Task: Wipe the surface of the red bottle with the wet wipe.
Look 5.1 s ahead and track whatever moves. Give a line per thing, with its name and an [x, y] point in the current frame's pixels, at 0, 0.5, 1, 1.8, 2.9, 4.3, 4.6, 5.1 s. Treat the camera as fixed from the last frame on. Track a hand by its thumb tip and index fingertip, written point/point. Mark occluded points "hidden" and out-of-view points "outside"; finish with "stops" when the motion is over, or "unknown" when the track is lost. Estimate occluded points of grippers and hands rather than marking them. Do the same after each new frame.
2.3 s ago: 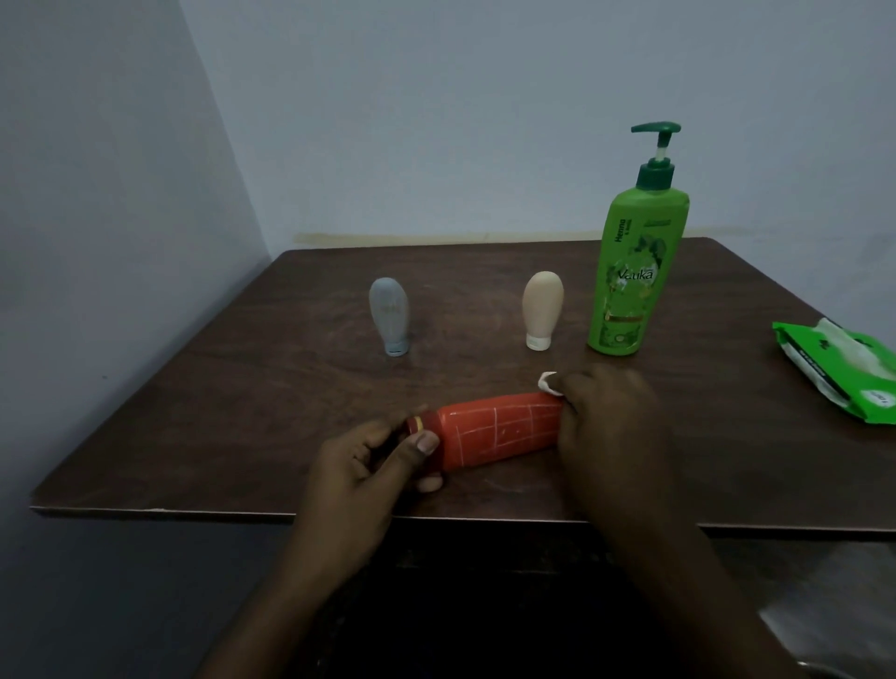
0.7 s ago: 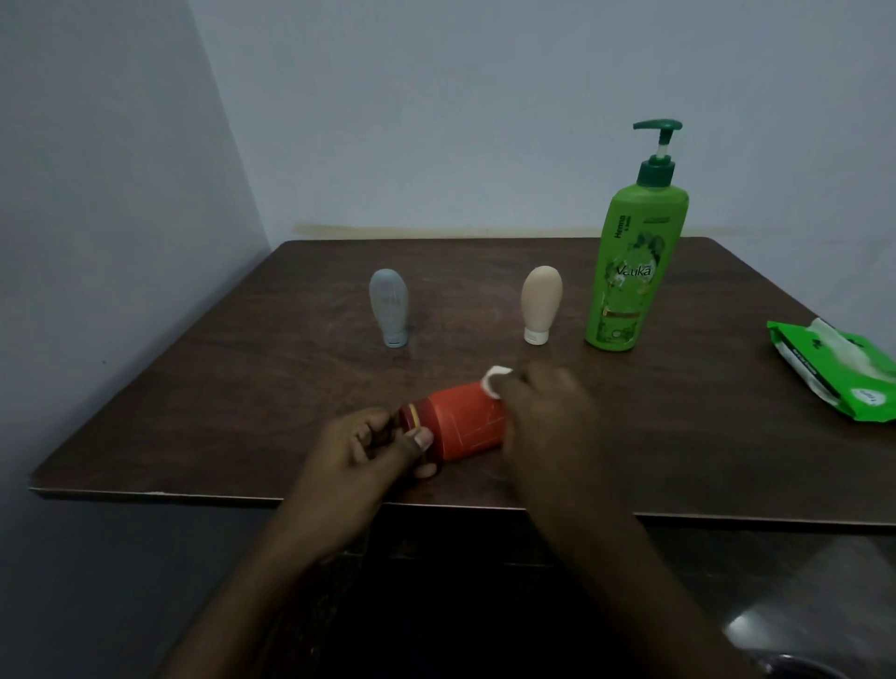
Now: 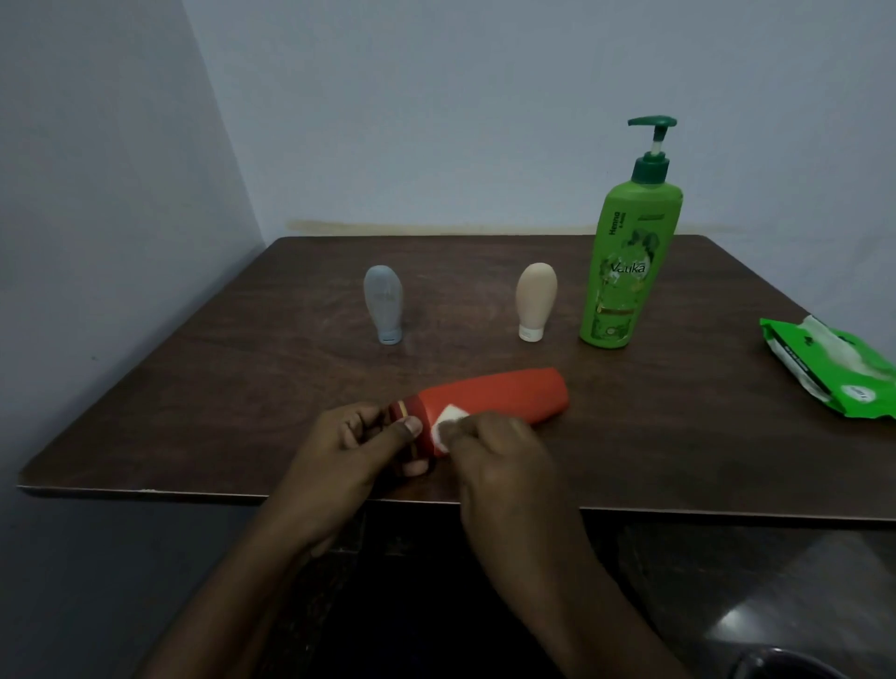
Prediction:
white wet wipe: [448, 423] [447, 417] [439, 412] [444, 438] [570, 386] [537, 395] [412, 429] [514, 400]
left hand: [415, 423]/[427, 425] [413, 425]/[423, 432] [415, 424]/[424, 430] [418, 424]/[424, 439] [404, 401]/[416, 418] [409, 405]/[423, 417] stops
right hand: [470, 457]/[452, 427] [467, 451]/[451, 427] [463, 441]/[450, 419] [464, 462]/[443, 440] [590, 405]/[572, 379] [554, 429]/[540, 398] [424, 458]/[410, 432] [530, 436]/[514, 403]

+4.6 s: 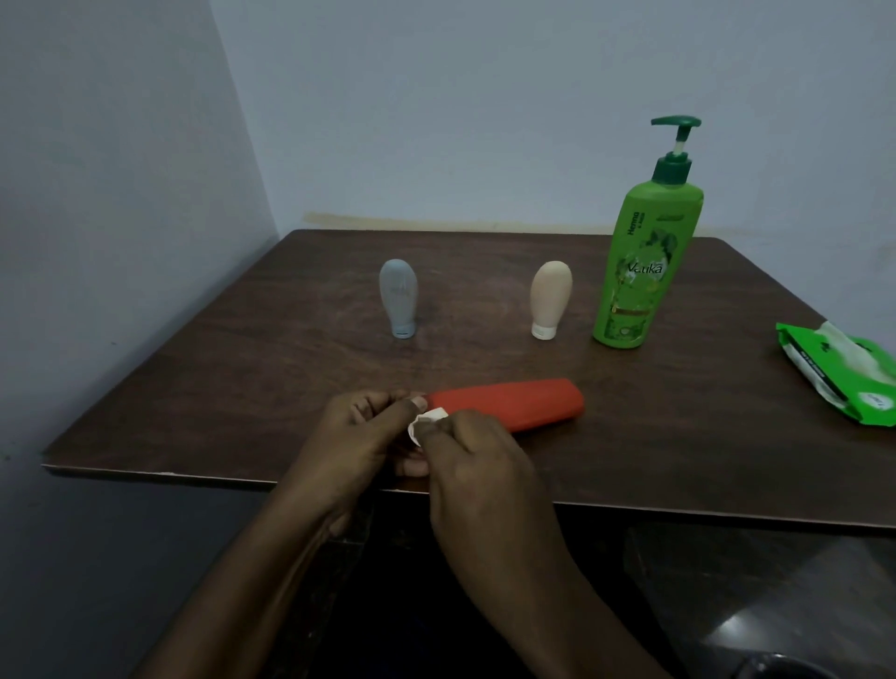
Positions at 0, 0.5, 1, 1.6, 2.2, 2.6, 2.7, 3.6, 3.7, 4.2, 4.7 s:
red shampoo bottle: [501, 406] [494, 410] [497, 412] [491, 413] [476, 413] [534, 372] [508, 382] [524, 388] [528, 380] [499, 399] [483, 387]
white wet wipe: [427, 421] [528, 397] [550, 390] [484, 382] [463, 383] [444, 389] [455, 405] [440, 400] [434, 394] [580, 351] [565, 366]
left hand: [427, 401]/[438, 415] [425, 402]/[438, 408] [426, 408]/[436, 398] [435, 423]/[435, 396] [443, 440]/[427, 407] [450, 449]/[424, 424] [449, 448]/[426, 425] [453, 452]/[432, 432] [456, 452]/[431, 433] [441, 420]/[428, 392] [441, 298]/[439, 316]
right hand: [438, 450]/[425, 424] [543, 433]/[528, 399] [569, 411]/[551, 397] [512, 393]/[495, 374] [489, 407]/[468, 390] [464, 425]/[449, 402] [475, 435]/[457, 409] [454, 431]/[441, 417] [451, 425]/[444, 425] [591, 358]/[578, 347] [578, 372]/[552, 342]

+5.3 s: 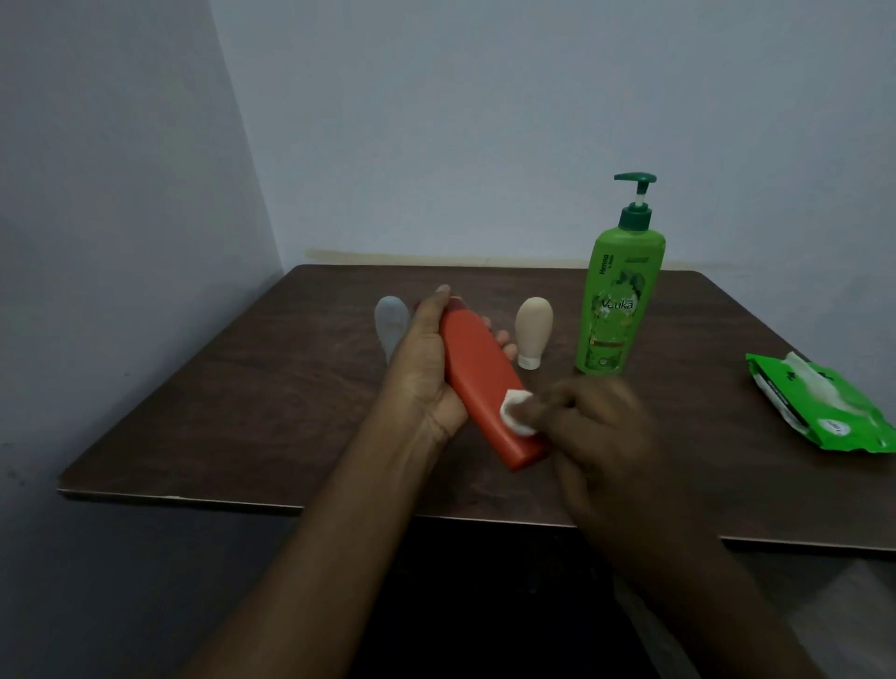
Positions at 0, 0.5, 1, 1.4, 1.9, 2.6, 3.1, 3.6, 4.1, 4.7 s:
red shampoo bottle: [487, 382] [480, 375] [474, 369] [476, 359] [507, 397] [451, 384] [466, 388] [485, 393] [492, 402] [496, 402]
white wet wipe: [517, 412] [498, 463] [527, 438] [494, 454] [576, 332] [440, 331] [491, 322] [544, 314] [549, 323] [501, 328]
left hand: [462, 287]/[490, 323] [452, 283]/[473, 310] [441, 274]/[467, 301] [453, 251]/[471, 272] [525, 333]/[531, 323] [481, 380]/[493, 368] unknown
right hand: [556, 415]/[522, 396] [495, 447]/[490, 429] [506, 368]/[507, 353] [506, 411]/[501, 393] [597, 357]/[596, 317] [467, 355]/[446, 331] unknown

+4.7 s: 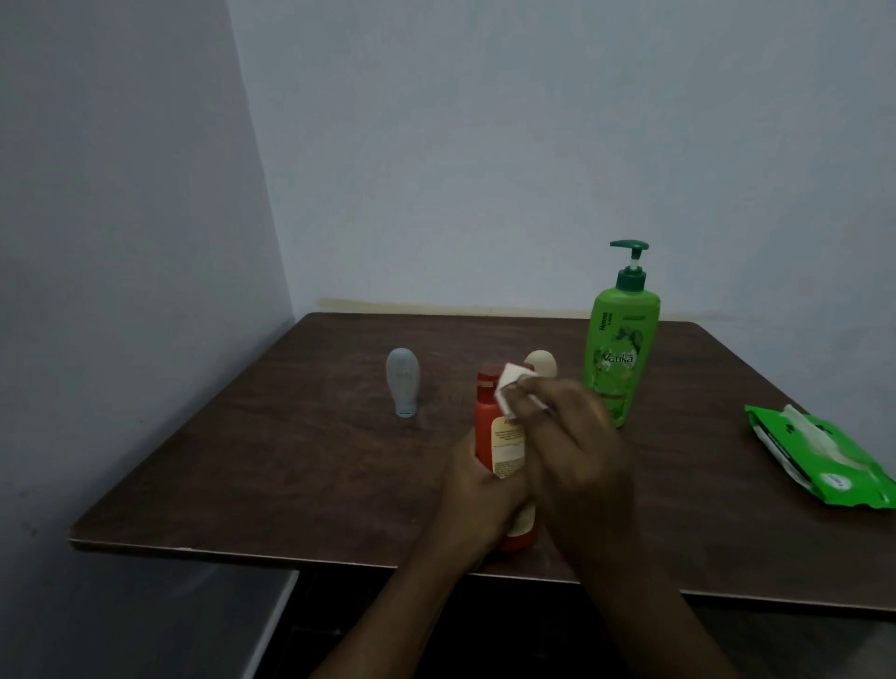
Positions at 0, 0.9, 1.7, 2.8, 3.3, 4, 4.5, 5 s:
red shampoo bottle: [505, 455] [520, 458] [514, 467] [487, 400] [483, 356] stops
white wet wipe: [511, 385] [515, 381] [489, 398] [637, 460] stops
left hand: [554, 466]/[550, 429] [554, 473]/[538, 437] [553, 482]/[538, 440] [497, 442]/[491, 398] [489, 401]/[482, 364] [485, 402]/[477, 365] [489, 421]/[464, 383] [475, 418]/[455, 377]
right hand: [534, 408]/[524, 383] [558, 395]/[515, 375] [539, 407]/[495, 390] [641, 457]/[635, 434] [634, 437]/[636, 440] [643, 462]/[638, 440] stops

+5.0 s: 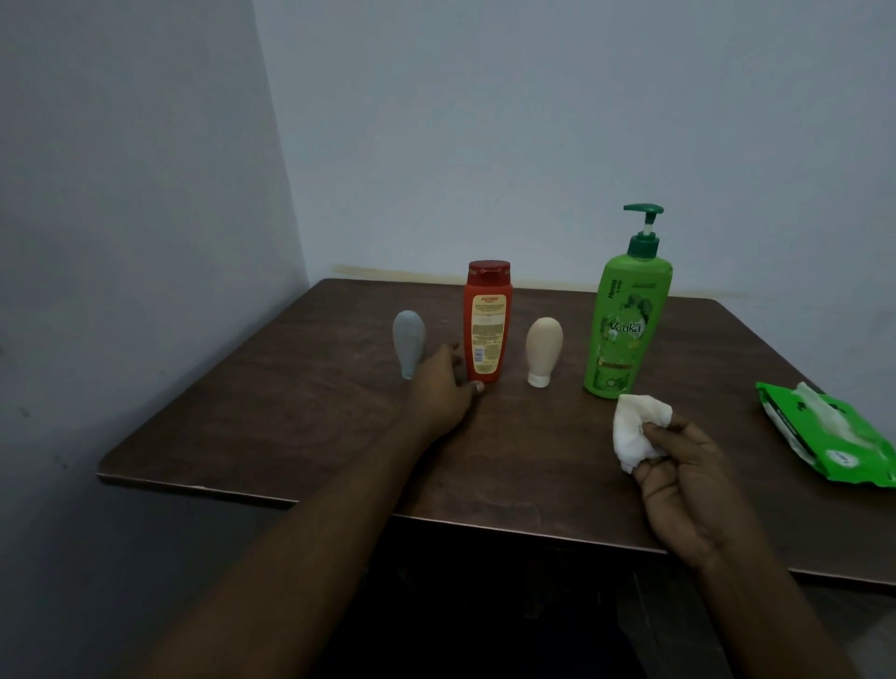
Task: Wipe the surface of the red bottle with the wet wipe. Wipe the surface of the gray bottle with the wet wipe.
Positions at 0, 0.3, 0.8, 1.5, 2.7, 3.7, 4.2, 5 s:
white wet wipe: [637, 428] [635, 430] [634, 431] [633, 430] [623, 430] [495, 449] [539, 428] [506, 455]
small gray bottle: [409, 343] [409, 343] [409, 343] [409, 343] [514, 453] [501, 468] [516, 462] [503, 473]
left hand: [478, 382]/[461, 342] [475, 375]/[471, 342] [471, 375]/[473, 341] [441, 376]/[413, 360] [492, 481]/[476, 421] [496, 496]/[470, 435] [496, 497]/[474, 436] [493, 493]/[489, 463]
right hand: [644, 429]/[640, 409] [633, 423]/[634, 405] [642, 430]/[636, 408] [641, 430]/[640, 406] [635, 431]/[628, 409] [530, 482]/[505, 451] [567, 455]/[548, 423] [542, 483]/[524, 456]

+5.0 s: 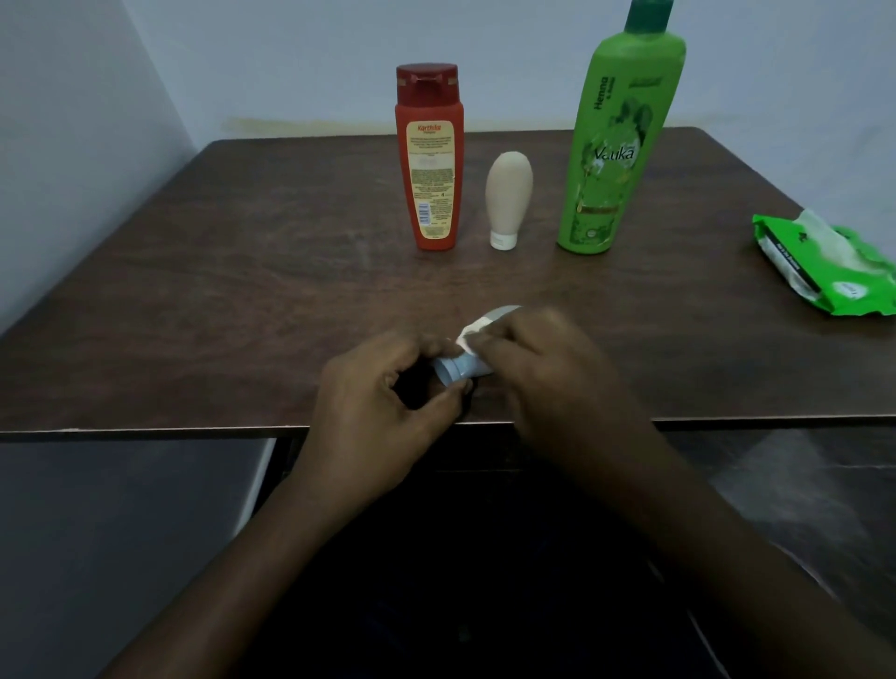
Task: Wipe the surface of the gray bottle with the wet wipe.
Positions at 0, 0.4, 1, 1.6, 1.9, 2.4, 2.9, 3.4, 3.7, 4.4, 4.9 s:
white wet wipe: [472, 336] [475, 339] [521, 320] [497, 328] [530, 311] [541, 291] [546, 258] [513, 287] [550, 264] [528, 285] [534, 287]
small gray bottle: [470, 358] [468, 354] [485, 342] [480, 348] [486, 344] [483, 327] [510, 319] [497, 314] [525, 326] [501, 328] [509, 330]
left hand: [461, 383]/[452, 348] [457, 377]/[451, 342] [459, 374]/[449, 337] [461, 373]/[449, 346] [462, 365]/[447, 337] [448, 342]/[441, 337] [477, 357]/[477, 348] [472, 357]/[472, 334] [494, 378]/[492, 350] [481, 374]/[473, 342] [480, 369]/[484, 344]
right hand: [518, 362]/[494, 334] [515, 367]/[491, 340] [536, 344]/[512, 330] [518, 353]/[493, 337] [563, 320]/[532, 304] [580, 294]/[549, 277] [576, 283]/[557, 248] [533, 326]/[512, 296] [589, 276]/[565, 248] [558, 311]/[538, 280] [559, 315]/[533, 290]

